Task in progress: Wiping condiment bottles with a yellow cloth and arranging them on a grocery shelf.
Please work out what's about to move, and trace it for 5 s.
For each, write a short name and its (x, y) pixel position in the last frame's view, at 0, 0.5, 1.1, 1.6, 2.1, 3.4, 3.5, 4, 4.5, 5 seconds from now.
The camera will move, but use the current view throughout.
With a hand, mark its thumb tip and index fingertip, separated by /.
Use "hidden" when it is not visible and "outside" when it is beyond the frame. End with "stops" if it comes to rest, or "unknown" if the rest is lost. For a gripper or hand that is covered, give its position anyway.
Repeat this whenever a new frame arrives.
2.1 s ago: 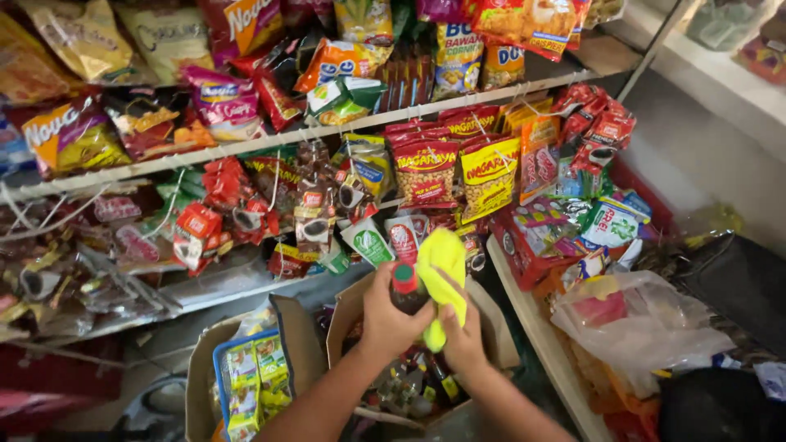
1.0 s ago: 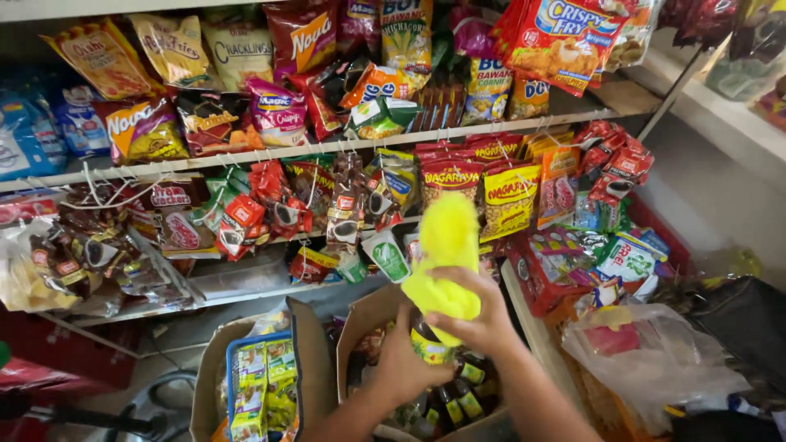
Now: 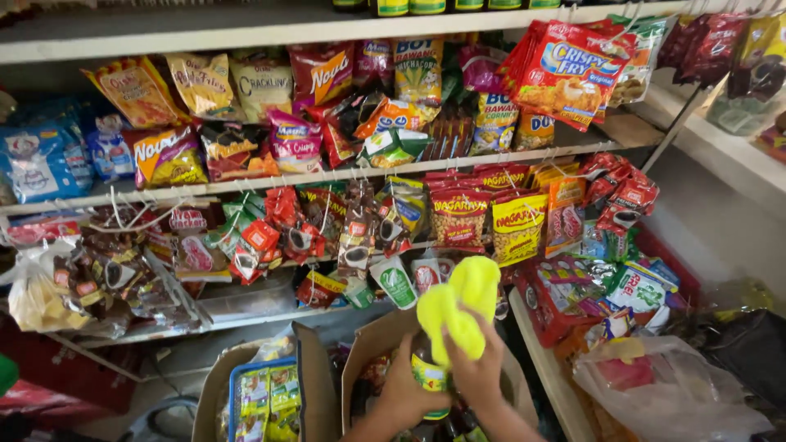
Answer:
yellow cloth: (461, 304) (480, 330) (456, 334) hidden hidden hidden hidden hidden hidden (441, 381)
red-capped vinegar bottle with yellow label: (431, 368) (437, 359) (455, 372) (350, 144) outside outside outside outside outside hidden
left hand: (454, 398)/(428, 333) (455, 393)/(431, 327) (466, 368)/(436, 338) (392, 186)/(355, 127) outside outside outside outside (386, 23)/(386, 20) (442, 326)/(429, 333)
right hand: (446, 335)/(453, 314) (480, 344)/(470, 328) (455, 378)/(462, 352) (430, 218)/(432, 199) (347, 11)/outside (369, 17)/(366, 18) (368, 15)/(365, 18) (365, 13)/(362, 9) (400, 63)/(397, 47) (457, 347)/(453, 345)

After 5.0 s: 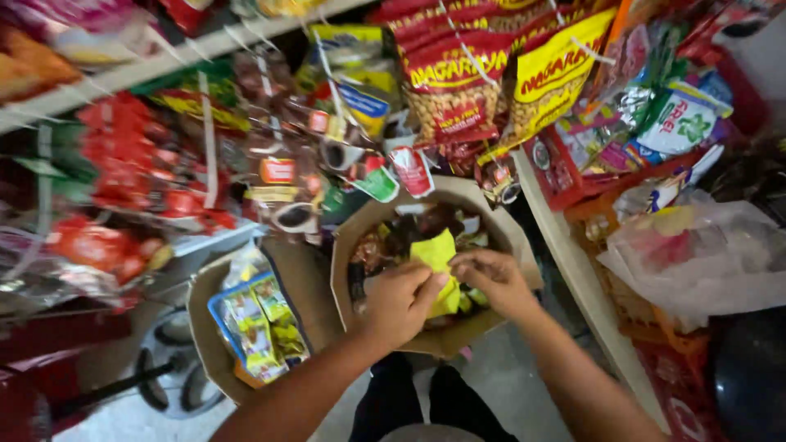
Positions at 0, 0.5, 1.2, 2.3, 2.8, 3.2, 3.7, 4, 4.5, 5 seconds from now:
yellow cloth: (436, 268) (436, 268) (447, 290) (482, 292) (467, 266) (512, 320) (558, 378) (536, 341) outside (411, 440)
red-capped vinegar bottle with yellow label: hidden hidden (441, 221) (438, 221) (450, 256) (477, 337) outside outside outside outside
left hand: (443, 274)/(426, 282) (428, 290)/(418, 274) (443, 301)/(441, 299) (432, 233)/(420, 232) (444, 297)/(429, 293) (465, 353)/(437, 330) outside/(457, 379) outside/(415, 391) outside/(441, 357) (489, 424)/(423, 335)
right hand: (461, 274)/(455, 270) (458, 310)/(456, 310) (473, 296)/(458, 303) (481, 295)/(474, 290) (448, 262)/(453, 258) (509, 289)/(473, 272) (537, 293)/(473, 282) (515, 301)/(485, 263) (482, 423)/(440, 373) (415, 379)/(416, 351)

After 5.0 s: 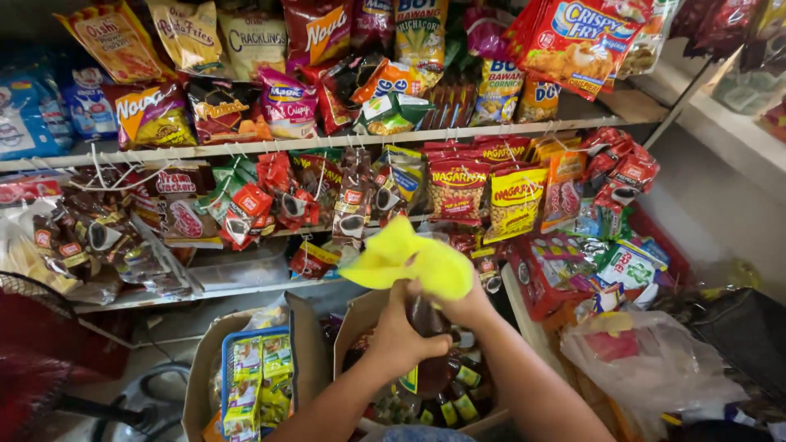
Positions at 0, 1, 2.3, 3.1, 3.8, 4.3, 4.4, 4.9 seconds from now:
yellow cloth: (411, 262) (478, 305) hidden hidden hidden hidden hidden hidden
red-capped vinegar bottle with yellow label: (426, 344) (437, 282) (340, 127) outside outside outside outside outside
left hand: (449, 339)/(420, 281) (441, 292)/(413, 245) (370, 167)/(362, 107) outside outside outside outside outside
right hand: (411, 293)/(416, 274) (475, 313)/(443, 291) (432, 223)/(434, 206) outside outside outside outside outside

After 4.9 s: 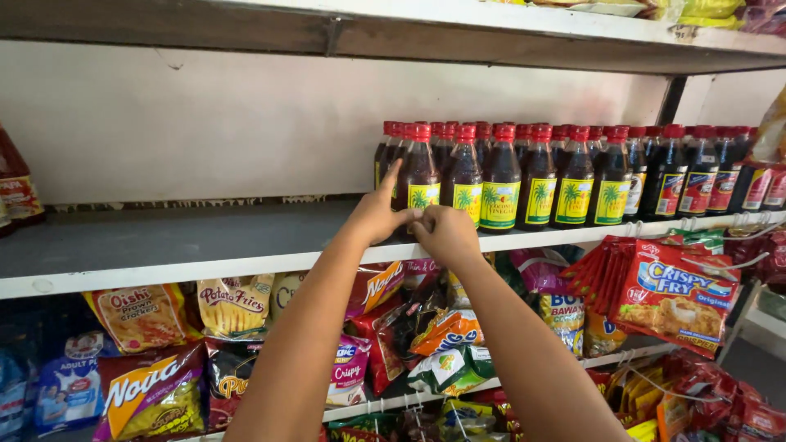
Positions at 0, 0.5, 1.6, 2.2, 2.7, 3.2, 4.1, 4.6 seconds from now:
red-capped vinegar bottle with yellow label: (420, 178) (426, 178) (433, 199) stops
left hand: (419, 214)/(395, 157) (425, 213)/(397, 157) (459, 276)/(455, 274) outside outside outside outside outside
right hand: (413, 228)/(428, 230) (419, 227)/(431, 227) (520, 305)/(518, 317) outside outside outside outside outside

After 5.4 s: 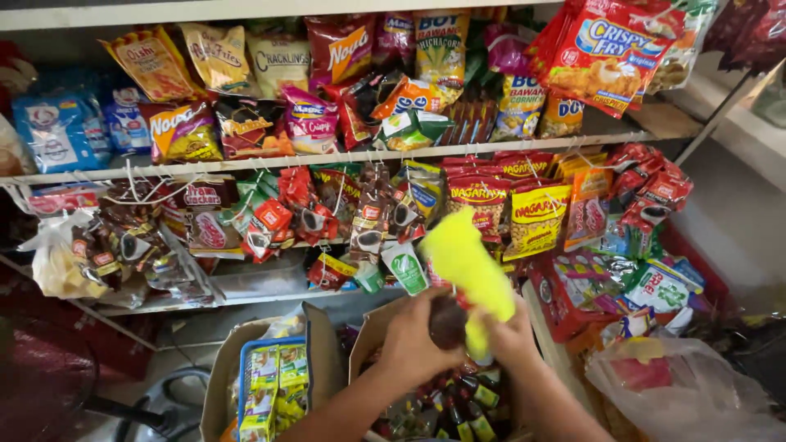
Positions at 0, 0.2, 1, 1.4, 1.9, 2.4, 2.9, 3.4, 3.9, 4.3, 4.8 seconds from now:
yellow cloth: (469, 273) (428, 301) (452, 265) (453, 260) (448, 349) (487, 319) (500, 347) (436, 299) (459, 329) hidden hidden
red-capped vinegar bottle with yellow label: (448, 322) (443, 352) (446, 324) (419, 297) (429, 284) (472, 351) (490, 349) (379, 293) (369, 307) (338, 198) outside
left hand: (468, 348)/(442, 288) (468, 371)/(451, 302) (468, 329)/(463, 272) (440, 290)/(414, 247) (442, 299)/(442, 243) (464, 309)/(457, 299) (512, 380)/(506, 366) (402, 270)/(400, 283) (413, 305)/(395, 301) (377, 175)/(367, 180) outside
right hand: (503, 290)/(485, 274) (444, 310)/(445, 301) (440, 304)/(440, 265) (456, 292)/(454, 292) (470, 319)/(423, 314) (505, 347)/(472, 328) (511, 308)/(473, 310) (414, 317)/(436, 269) (453, 306)/(447, 311) (429, 266)/(448, 221) outside

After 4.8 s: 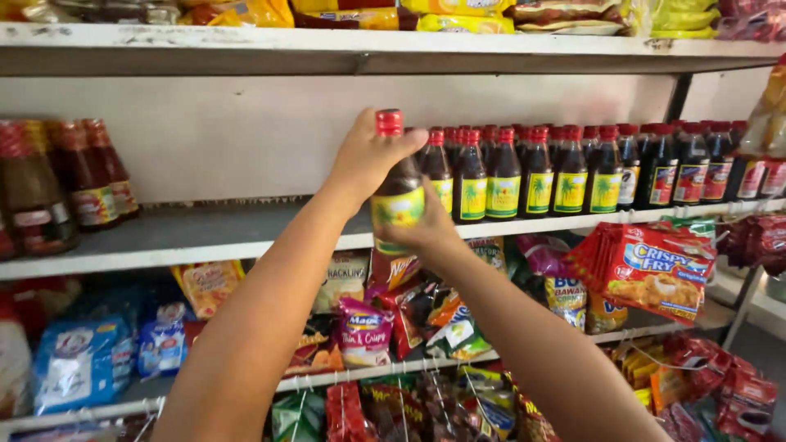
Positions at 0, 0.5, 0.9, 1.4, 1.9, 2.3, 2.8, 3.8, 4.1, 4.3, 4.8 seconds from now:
red-capped vinegar bottle with yellow label: (397, 190) (378, 178) (391, 173) (395, 173) (403, 173) hidden hidden hidden hidden hidden hidden
left hand: (423, 136)/(409, 134) (398, 192)/(364, 162) (398, 195)/(368, 173) (400, 197)/(374, 182) (422, 209)/(419, 207) outside outside outside outside outside outside
right hand: (378, 230)/(395, 179) (384, 211)/(404, 179) (389, 208)/(398, 200) (392, 209)/(396, 206) (439, 232)/(437, 218) outside outside outside outside outside outside

